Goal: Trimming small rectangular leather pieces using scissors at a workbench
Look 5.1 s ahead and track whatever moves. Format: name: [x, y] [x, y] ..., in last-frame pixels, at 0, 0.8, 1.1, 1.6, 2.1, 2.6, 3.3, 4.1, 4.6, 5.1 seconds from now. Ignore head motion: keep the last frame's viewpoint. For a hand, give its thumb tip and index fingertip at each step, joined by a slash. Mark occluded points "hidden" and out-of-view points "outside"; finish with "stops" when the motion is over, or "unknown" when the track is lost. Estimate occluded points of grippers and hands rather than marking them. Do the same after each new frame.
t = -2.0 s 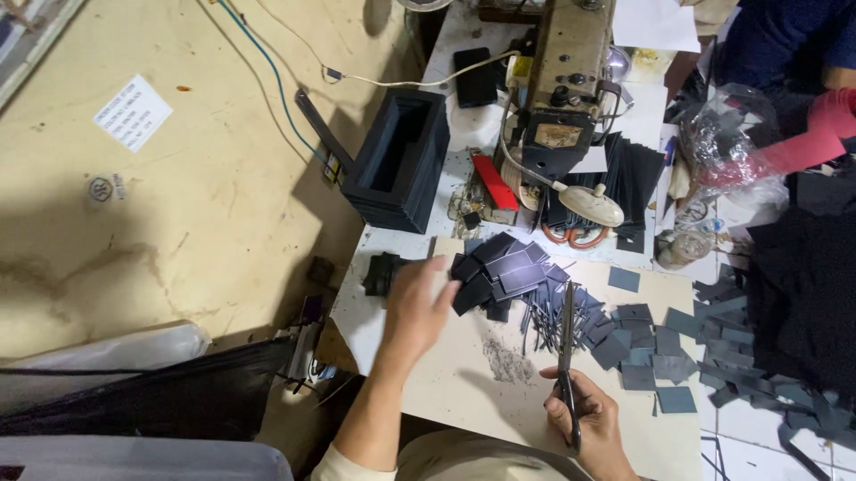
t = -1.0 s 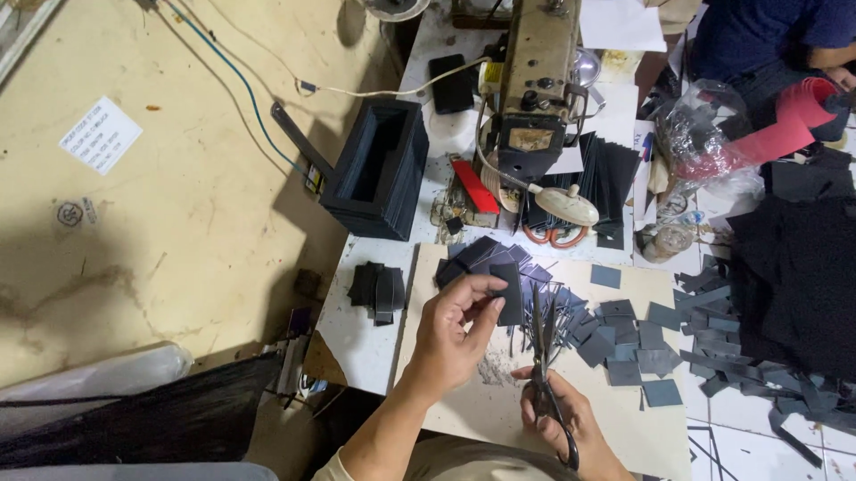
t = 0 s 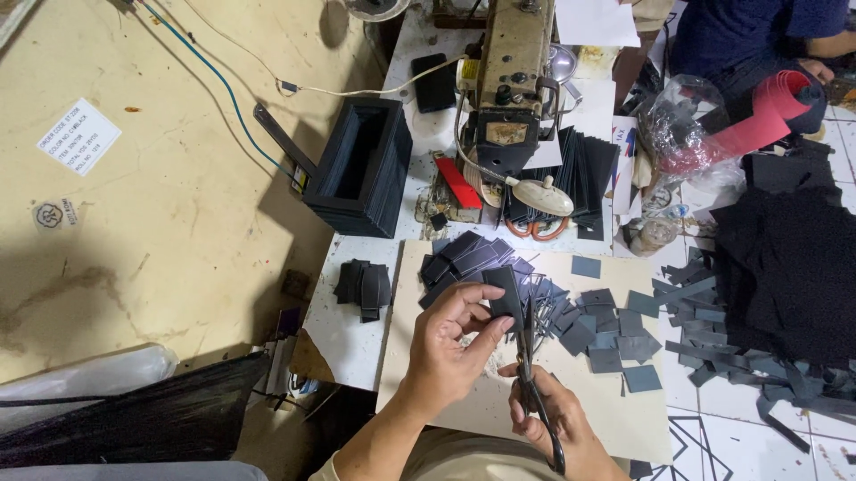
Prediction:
black-handled scissors: [526, 373] [527, 374] [529, 374] [529, 378] [533, 377] [535, 380] [539, 378] [568, 351] [540, 373] [528, 377]
small black leather rectangle: [503, 295] [504, 298] [508, 304] [509, 313] [515, 324] [518, 334] [526, 344] [517, 366] [494, 303] [502, 304]
left hand: [509, 326]/[502, 296] [512, 330]/[502, 298] [514, 336]/[507, 306] [514, 343]/[508, 312] [515, 350]/[513, 320] [519, 360]/[517, 330] [525, 369]/[525, 338] [514, 357]/[490, 303] [498, 323]/[490, 304] [507, 327]/[501, 300]
right hand: [524, 416]/[499, 374] [519, 417]/[505, 391] [522, 414]/[505, 382] [520, 422]/[508, 393] [523, 420]/[508, 391] [533, 421]/[509, 383] [532, 415]/[512, 388] [531, 377]/[540, 353] [545, 420]/[510, 381] [534, 428]/[503, 381]

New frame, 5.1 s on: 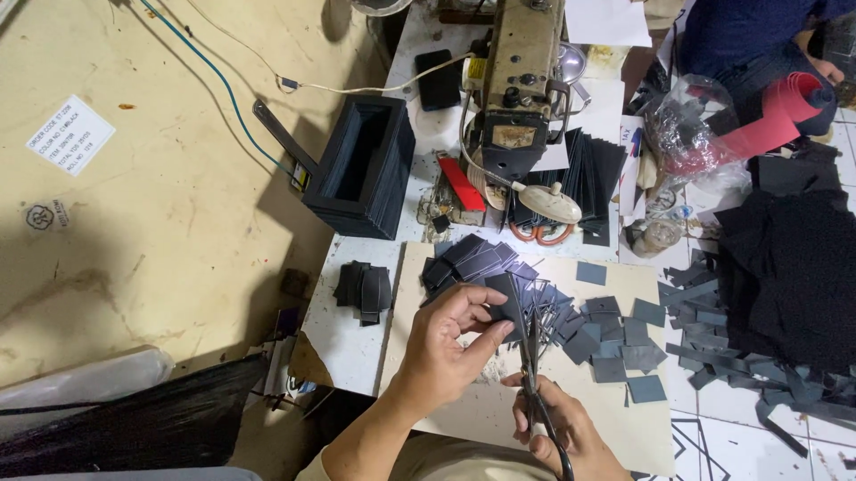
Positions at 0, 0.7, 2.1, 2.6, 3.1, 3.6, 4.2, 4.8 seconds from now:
small black leather rectangle: [504, 306] [504, 307] [515, 321] [519, 327] [519, 330] [520, 333] [523, 341] [531, 349]
left hand: [508, 330]/[503, 303] [511, 332]/[503, 304] [519, 346]/[515, 317] [525, 351]/[519, 322] [522, 352]/[519, 326] [521, 356]/[520, 330] [524, 365]/[524, 337] [532, 371]/[533, 343]
right hand: [535, 432]/[503, 382] [526, 423]/[506, 388] [527, 428]/[512, 395] [531, 422]/[512, 389] [536, 428]/[512, 386] [527, 427]/[514, 400] stops

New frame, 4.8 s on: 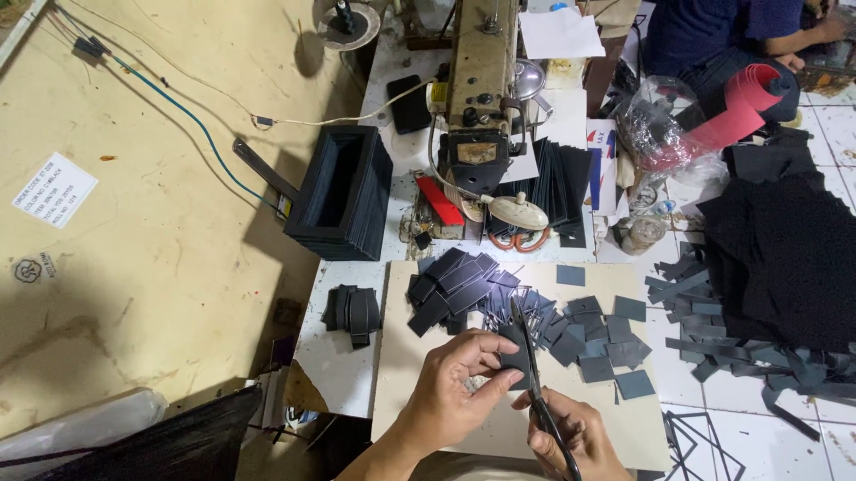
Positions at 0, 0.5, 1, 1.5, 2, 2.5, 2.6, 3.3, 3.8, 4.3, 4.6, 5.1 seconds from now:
black-handled scissors: [534, 385] [552, 361] [555, 362] [565, 359] [555, 365] [549, 365] [548, 366] [530, 381] [516, 384] stops
small black leather rectangle: [514, 355] [489, 336] [452, 321] [365, 304] stops
small black leather rectangle: hidden hidden hidden hidden hidden [458, 260] [459, 259] [481, 301] [484, 314] stops
left hand: [518, 378]/[516, 350] [493, 357]/[475, 319] [467, 346]/[447, 311] [368, 315]/[345, 284] [471, 286]/[460, 270] [475, 284]/[461, 278] [474, 285]/[461, 271] [480, 320]/[455, 274] [489, 345]/[478, 307] stops
right hand: [527, 432]/[514, 407] [538, 393]/[532, 376] [537, 392]/[537, 372] [544, 393]/[545, 370] [534, 397]/[537, 371] [530, 400]/[530, 374] [529, 400]/[530, 374] [534, 422]/[501, 388] [520, 436]/[491, 390] [520, 436]/[493, 389] [516, 430]/[496, 396] [511, 436]/[500, 407]

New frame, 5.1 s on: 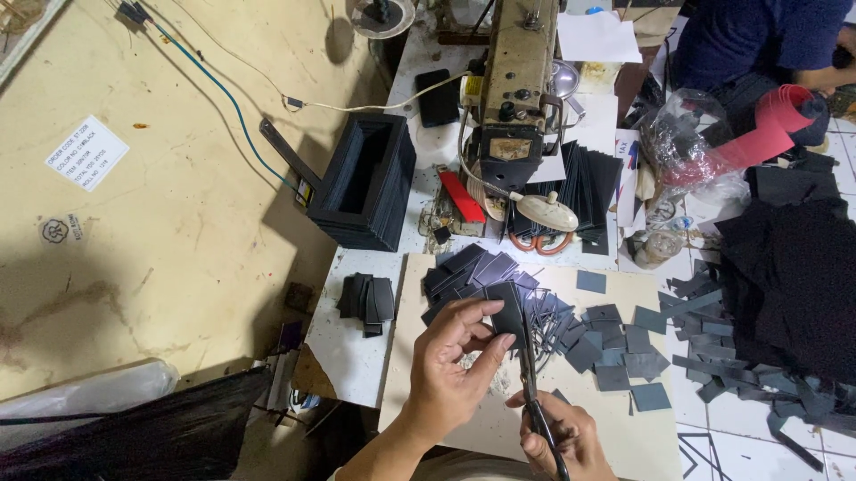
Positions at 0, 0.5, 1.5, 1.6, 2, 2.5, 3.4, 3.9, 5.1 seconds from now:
black-handled scissors: [530, 387] [532, 388] [537, 391] [537, 391] [538, 393] [538, 390] [575, 361] [538, 386] [532, 388]
small black leather rectangle: [504, 313] [513, 326] [518, 339] [518, 338] [519, 342] [525, 350] [519, 357] [492, 317] [506, 314]
left hand: [509, 342]/[502, 306] [516, 356]/[509, 319] [518, 364]/[516, 331] [517, 365]/[516, 331] [518, 366]/[516, 333] [522, 373]/[523, 341] [524, 360]/[480, 305] [496, 336]/[493, 320] [510, 338]/[507, 311]
right hand: [519, 435]/[507, 406] [525, 436]/[511, 400] [532, 436]/[511, 399] [531, 437]/[511, 402] [532, 443]/[515, 409] [528, 432]/[513, 405] [534, 388]/[546, 365] [544, 438]/[509, 396] [531, 431]/[507, 396]

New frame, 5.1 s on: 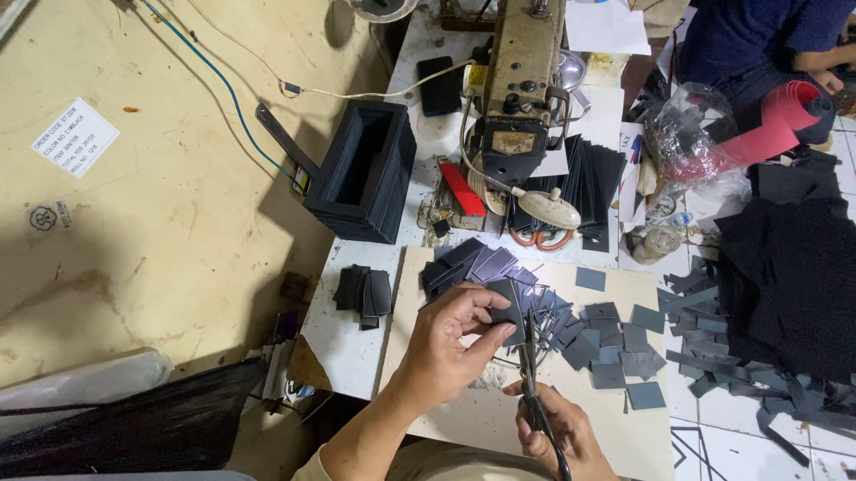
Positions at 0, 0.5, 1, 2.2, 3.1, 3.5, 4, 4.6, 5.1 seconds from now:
black-handled scissors: [528, 383] [530, 384] [533, 383] [533, 386] [537, 386] [547, 373] [543, 372] [541, 371] [526, 390]
small black leather rectangle: [506, 310] [505, 310] [511, 320] [517, 339] [520, 345] [452, 308] [377, 298] stops
small black leather rectangle: hidden hidden hidden hidden hidden hidden [447, 302] [447, 302] [491, 307]
left hand: [509, 334]/[506, 307] [511, 333]/[506, 306] [516, 344]/[513, 315] [518, 363]/[519, 339] [521, 368]/[522, 344] [449, 320]/[438, 290] [456, 316]/[443, 293] [441, 295]/[434, 304] [486, 324]/[487, 298]
right hand: [527, 426]/[503, 390] [520, 430]/[508, 404] [522, 424]/[509, 396] [528, 431]/[509, 398] [523, 428]/[515, 412] [530, 405]/[521, 387] [526, 405]/[523, 382] [524, 406]/[520, 381] [529, 435]/[500, 400]

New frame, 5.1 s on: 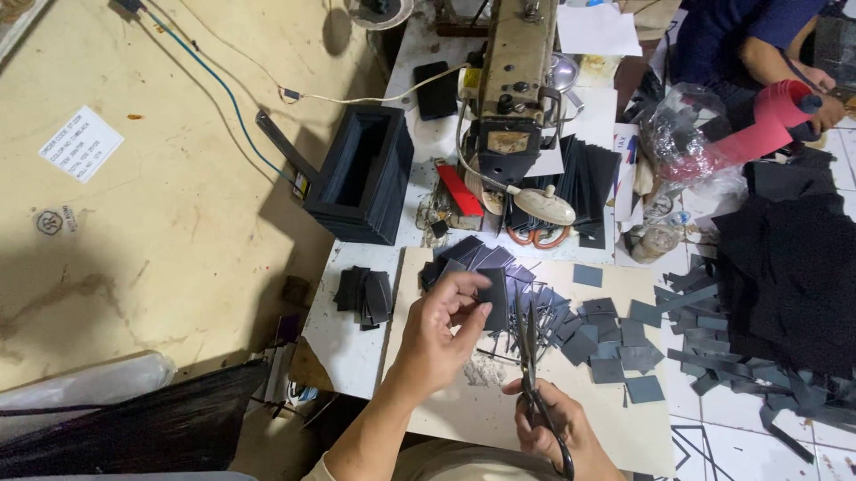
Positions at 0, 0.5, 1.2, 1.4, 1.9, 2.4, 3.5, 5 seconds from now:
small black leather rectangle: [492, 298] [510, 301] [514, 304] [513, 305] [517, 305] [522, 321] [522, 334] [525, 350]
left hand: [487, 316]/[488, 290] [515, 331]/[510, 298] [518, 336]/[512, 304] [518, 334]/[513, 304] [522, 339]/[517, 304] [527, 349]/[523, 319] [522, 361]/[523, 329] [525, 373]/[527, 343]

